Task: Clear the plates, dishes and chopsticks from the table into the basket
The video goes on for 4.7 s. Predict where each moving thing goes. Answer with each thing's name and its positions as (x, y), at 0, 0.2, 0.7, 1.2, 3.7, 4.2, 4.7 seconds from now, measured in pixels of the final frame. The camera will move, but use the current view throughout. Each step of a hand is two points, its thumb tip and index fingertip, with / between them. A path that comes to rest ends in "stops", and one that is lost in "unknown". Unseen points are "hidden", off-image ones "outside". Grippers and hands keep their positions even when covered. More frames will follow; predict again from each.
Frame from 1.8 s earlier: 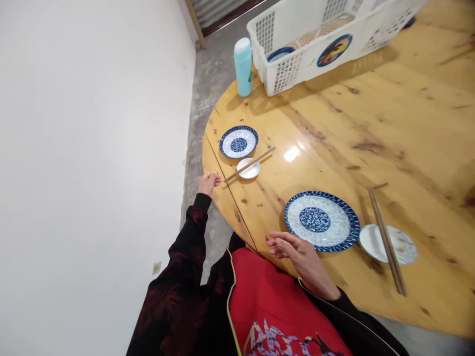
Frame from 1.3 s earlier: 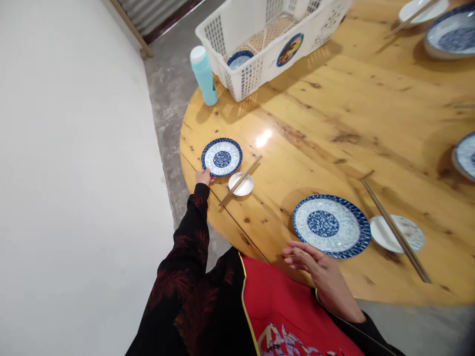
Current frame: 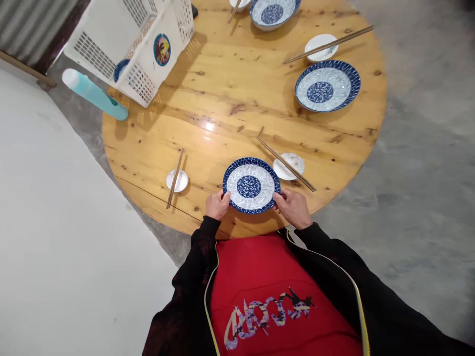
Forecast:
blue and white plate: (251, 185) (251, 184) (249, 181) (252, 185) (329, 87) (336, 82) (375, 57)
left hand: (228, 192)/(227, 203) (229, 190)/(224, 201) (227, 187)/(223, 197) (227, 185)/(226, 192) (307, 106)/(293, 118) (316, 101)/(309, 109) unknown
right hand: (274, 194)/(273, 201) (274, 193)/(275, 202) (269, 189)/(274, 197) (271, 188)/(274, 197) (351, 79)/(337, 76) (355, 67)/(355, 70) (398, 35)/(397, 44)

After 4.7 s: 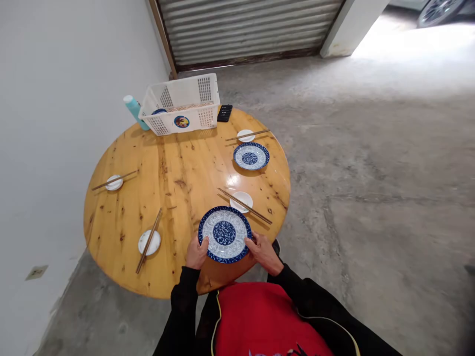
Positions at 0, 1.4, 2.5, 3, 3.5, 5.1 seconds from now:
blue and white plate: (225, 234) (266, 156) (254, 157) (258, 160) (301, 133) (212, 64)
right hand: (245, 238)/(247, 243) (284, 150)/(289, 154) (269, 151)/(271, 152) (267, 147)/(269, 155) (311, 116)/(309, 127) (215, 68)/(211, 69)

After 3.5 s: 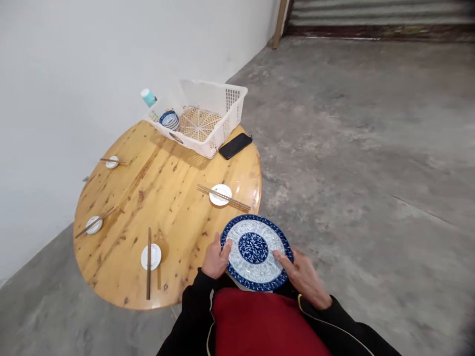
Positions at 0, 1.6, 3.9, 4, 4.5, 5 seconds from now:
blue and white plate: (255, 251) (209, 92) (210, 136) (210, 136) (210, 136) hidden
pair of wooden chopsticks: (223, 197) (223, 197) (223, 197) (223, 197) (228, 202) (217, 214)
right hand: (274, 248)/(273, 254) (220, 93)/(214, 94) (252, 141)/(251, 146) (252, 158)/(250, 161) (229, 205)/(229, 198) (215, 218)/(219, 219)

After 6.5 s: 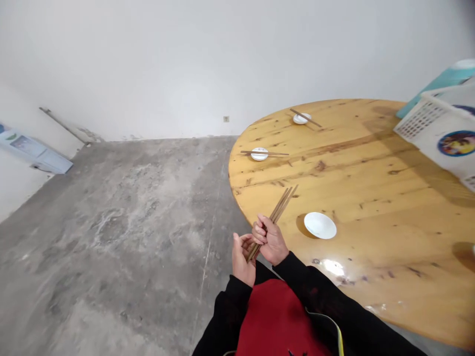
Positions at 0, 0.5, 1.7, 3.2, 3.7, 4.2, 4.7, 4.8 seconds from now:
pair of wooden chopsticks: (305, 118) (305, 118) (305, 118) (305, 118) (305, 118) (312, 114) (317, 116) (320, 113)
pair of wooden chopsticks: (273, 220) (250, 174) (260, 142) (276, 164) (276, 169) (269, 157) (269, 140) (274, 135)
left hand: (239, 233)/(252, 239) (226, 178)/(234, 187) (240, 149)/(237, 153) (253, 137)/(252, 142) (267, 126)/(266, 129) (293, 106)/(298, 105) (297, 107)/(296, 111) (293, 110)/(291, 114)
right hand: (257, 213)/(261, 226) (242, 168)/(242, 180) (255, 137)/(250, 146) (273, 158)/(272, 164) (275, 161)/(273, 170) (267, 156)/(259, 156) (269, 138)/(257, 144) (273, 132)/(261, 140)

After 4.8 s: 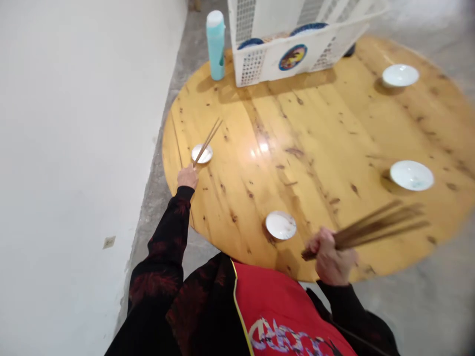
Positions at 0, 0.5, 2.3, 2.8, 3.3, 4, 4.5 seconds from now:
pair of wooden chopsticks: (207, 142) (310, 197) hidden hidden hidden hidden hidden
pair of wooden chopsticks: (364, 230) (327, 206) (385, 237) (397, 258) (431, 277) (456, 304) outside
small white dish: (202, 154) (202, 154) hidden (247, 191) (259, 214) (260, 213) (307, 227)
left hand: (195, 170)/(196, 172) (293, 236)/(290, 236) unknown
right hand: (319, 223)/(320, 243) (311, 208)/(304, 218) (337, 222)/(333, 236) (349, 241)/(341, 258) (389, 253)/(374, 267) (439, 286)/(409, 295) (474, 325)/(441, 338)

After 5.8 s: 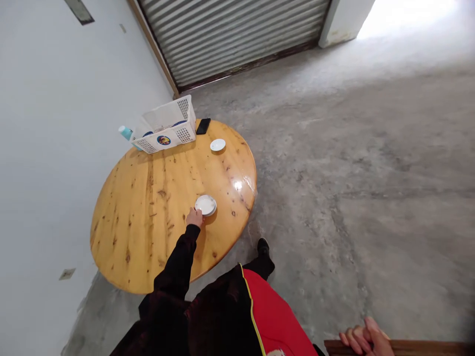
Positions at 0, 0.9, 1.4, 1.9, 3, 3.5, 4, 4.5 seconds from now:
pair of wooden chopsticks: hidden hidden (361, 103) (312, 93) (174, 83) (182, 122) (184, 124) (185, 125)
small white dish: hidden (213, 164) (215, 148) (215, 153) (224, 154) stops

